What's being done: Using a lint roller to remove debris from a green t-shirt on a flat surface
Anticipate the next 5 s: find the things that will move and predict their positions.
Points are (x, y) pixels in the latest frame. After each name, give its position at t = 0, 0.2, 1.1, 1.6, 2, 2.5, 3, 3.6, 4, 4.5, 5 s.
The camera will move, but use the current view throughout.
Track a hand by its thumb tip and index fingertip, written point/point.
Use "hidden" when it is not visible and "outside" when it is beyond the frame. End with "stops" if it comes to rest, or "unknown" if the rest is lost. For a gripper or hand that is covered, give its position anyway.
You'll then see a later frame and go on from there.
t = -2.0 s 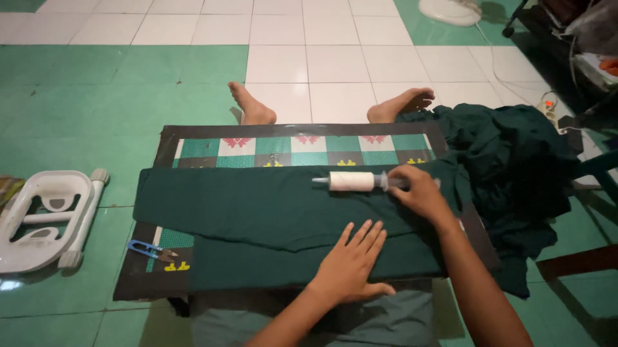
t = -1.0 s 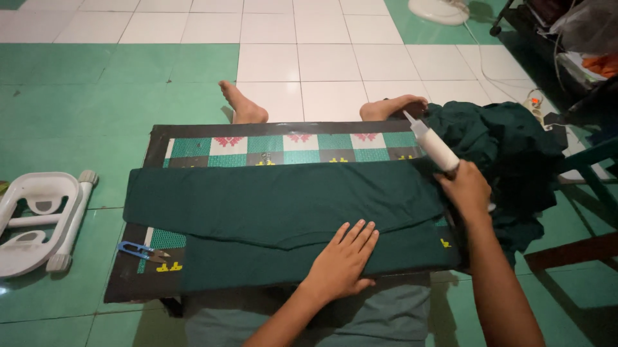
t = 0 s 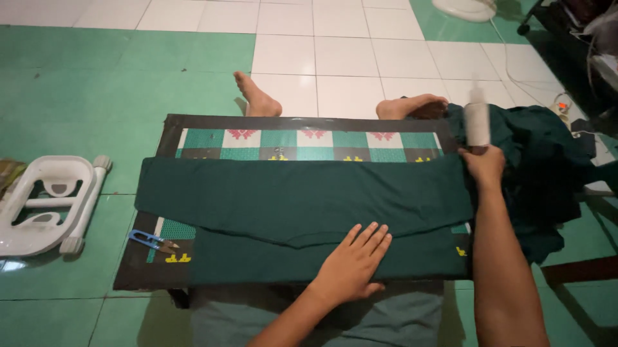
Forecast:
white lint roller: (478, 135) (483, 139) (409, 190) (406, 159) (405, 159) (405, 159) (406, 160) (407, 157) stops
left hand: (383, 289)/(391, 236) (383, 289)/(390, 236) (385, 289)/(393, 238) (385, 289)/(394, 238) (384, 289)/(393, 238) (386, 289)/(393, 239) (384, 289)/(393, 239) (386, 284)/(389, 232) (386, 255)/(387, 229) (384, 291)/(389, 229) (382, 289)/(396, 235)
right hand: (458, 151)/(470, 152) (469, 153)/(481, 155) (423, 199)/(415, 188) (417, 171)/(419, 159) (417, 172)/(418, 160) (416, 172)/(419, 159) (421, 172)/(419, 159) (412, 115)/(412, 114) (411, 117)/(415, 128) (422, 128)/(422, 126) (417, 170)/(421, 156)

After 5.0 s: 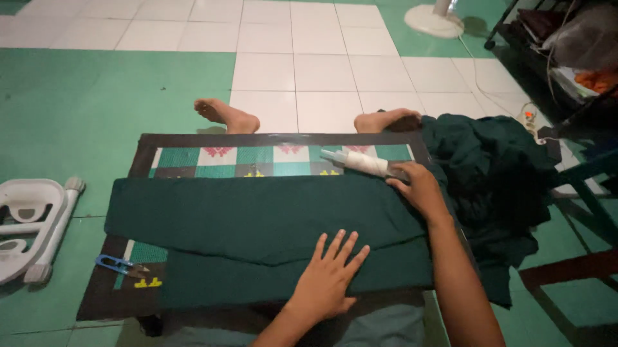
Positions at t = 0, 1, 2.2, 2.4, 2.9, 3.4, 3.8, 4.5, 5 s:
white lint roller: (377, 167) (392, 174) (424, 210) (429, 195) (447, 209) (455, 196) (390, 218) (410, 219) (408, 196)
left hand: (358, 305)/(368, 249) (357, 304)/(368, 249) (424, 309)/(420, 238) (422, 303)/(417, 241) (419, 301)/(418, 246) (420, 289)/(419, 253) (394, 300)/(373, 242) (221, 265)/(217, 249) (192, 213)/(192, 215)
right hand: (388, 183)/(391, 169) (405, 184)/(406, 175) (438, 223)/(442, 217) (441, 209)/(444, 206) (460, 224)/(464, 220) (464, 216)/(468, 210) (405, 228)/(403, 219) (411, 238)/(410, 227) (418, 208)/(415, 207)

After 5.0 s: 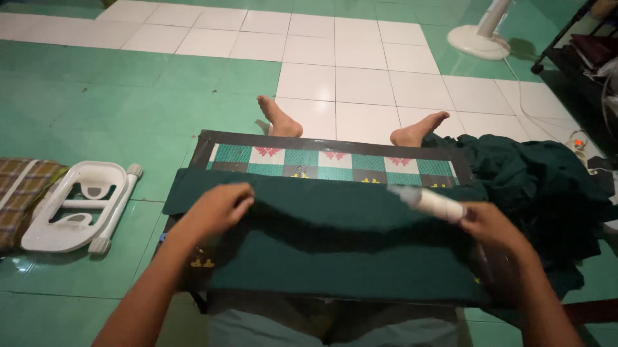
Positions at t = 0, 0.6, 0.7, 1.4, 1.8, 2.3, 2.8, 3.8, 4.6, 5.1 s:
white lint roller: (450, 210) (426, 136) (428, 130) (434, 154) (436, 191) (458, 197) (511, 309) (463, 227) (468, 215) (489, 215)
dark green t-shirt: (333, 234) (338, 209) (339, 208) (337, 213) (337, 214) (340, 212) (342, 232) (340, 242) stops
left hand: (250, 202)/(249, 204) (261, 128)/(257, 131) (259, 125)/(256, 128) (258, 156)/(254, 147) (250, 196)/(250, 181) (242, 196)/(242, 192) (208, 323)/(213, 321) (233, 229)/(234, 216) (239, 233)/(244, 217) (223, 226)/(230, 208)
right hand: (460, 223)/(456, 222) (433, 149)/(432, 143) (435, 146)/(435, 142) (437, 172)/(440, 166) (445, 205)/(445, 197) (462, 210)/(461, 204) (503, 314)/(491, 301) (454, 249)/(469, 250) (458, 244)/(453, 235) (473, 247)/(472, 234)

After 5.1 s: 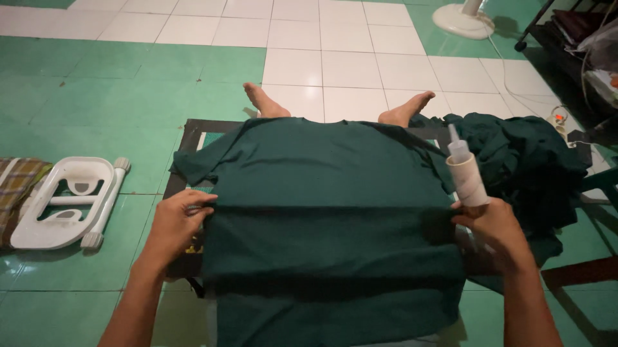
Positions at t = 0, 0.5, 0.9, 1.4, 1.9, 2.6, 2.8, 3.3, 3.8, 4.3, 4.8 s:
white lint roller: (470, 190) (526, 184) (583, 154) (576, 76) (535, 209) (476, 170) (456, 161) (517, 176) (448, 177) (456, 166) (430, 144)
dark green t-shirt: (331, 220) (335, 217) (344, 209) (343, 110) (331, 189) (338, 214) (341, 213) (345, 212) (341, 213) (340, 212) (338, 217)
left hand: (212, 213)/(218, 196) (198, 196)/(203, 195) (181, 132)/(182, 128) (178, 47)/(177, 43) (208, 243)/(213, 239) (199, 243)/(186, 214) (198, 236)/(181, 210) (192, 220)/(192, 199) (225, 170)/(219, 176) (212, 169)/(192, 162) (278, 147)/(277, 138)
right hand: (455, 221)/(454, 209) (486, 200)/(484, 192) (518, 155)/(518, 148) (518, 77)/(521, 75) (493, 224)/(492, 219) (460, 187)/(469, 192) (446, 179)/(461, 180) (505, 197)/(520, 196) (449, 193)/(453, 180) (458, 181)/(464, 178) (426, 152)/(435, 153)

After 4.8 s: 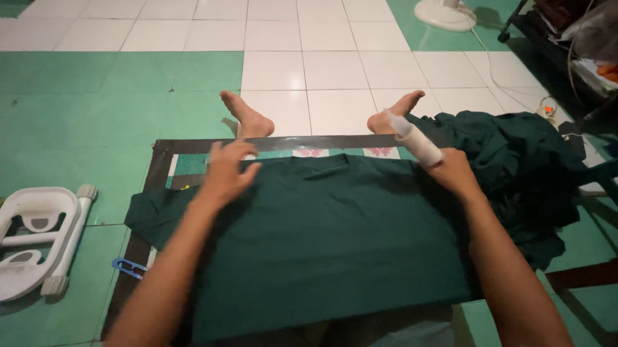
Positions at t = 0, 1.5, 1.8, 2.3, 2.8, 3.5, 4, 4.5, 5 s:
white lint roller: (426, 152) (427, 138) (433, 137) (430, 138) (432, 138) (466, 161) (421, 163) (359, 149) (368, 143)
dark green t-shirt: (330, 236) (327, 242) (331, 237) (333, 238) (331, 237) (343, 235) (336, 238) (326, 237) (325, 236)
left hand: (260, 167)/(258, 156) (409, 316)/(415, 254) (400, 346)/(427, 283) (467, 331)/(467, 275) outside/(472, 295) (229, 226)/(209, 204) (201, 219)/(192, 186) (312, 257)/(291, 216) (312, 258)/(291, 217)
right hand: (422, 162)/(431, 162) (422, 169)/(433, 165) (426, 169)/(438, 168) (422, 165)/(436, 163) (426, 160)/(439, 159) (456, 183)/(475, 181) (428, 179)/(429, 172) (366, 171)/(372, 161) (371, 167)/(382, 159)

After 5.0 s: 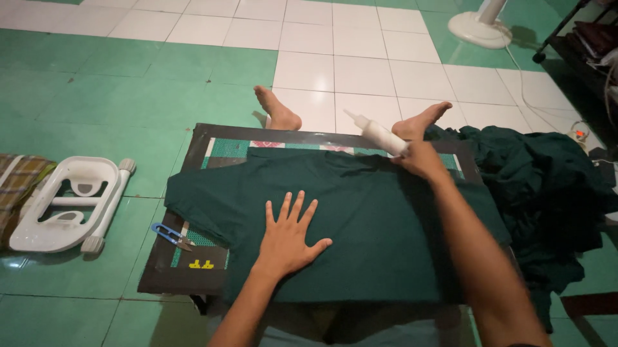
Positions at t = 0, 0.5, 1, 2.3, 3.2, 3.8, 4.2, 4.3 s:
white lint roller: (392, 144) (469, 175) (463, 181) (459, 245) (485, 232) (388, 227) (393, 233) (393, 232)
blue thread snips: (173, 235) (173, 235) (173, 235) (173, 235) (173, 235) (158, 226) (157, 232) (149, 230)
left hand: (331, 242)/(315, 203) (303, 154)/(298, 149) (273, 146)/(265, 138) (430, 194)/(430, 165) (218, 226)/(217, 215) (166, 233)/(153, 216) (148, 230)/(144, 228) (129, 229)/(125, 226)
right hand: (393, 166)/(404, 160) (469, 188)/(475, 183) (471, 190)/(472, 185) (475, 259)/(479, 259) (488, 241)/(493, 239) (401, 238)/(406, 239) (409, 242)/(412, 244) (409, 242)/(412, 243)

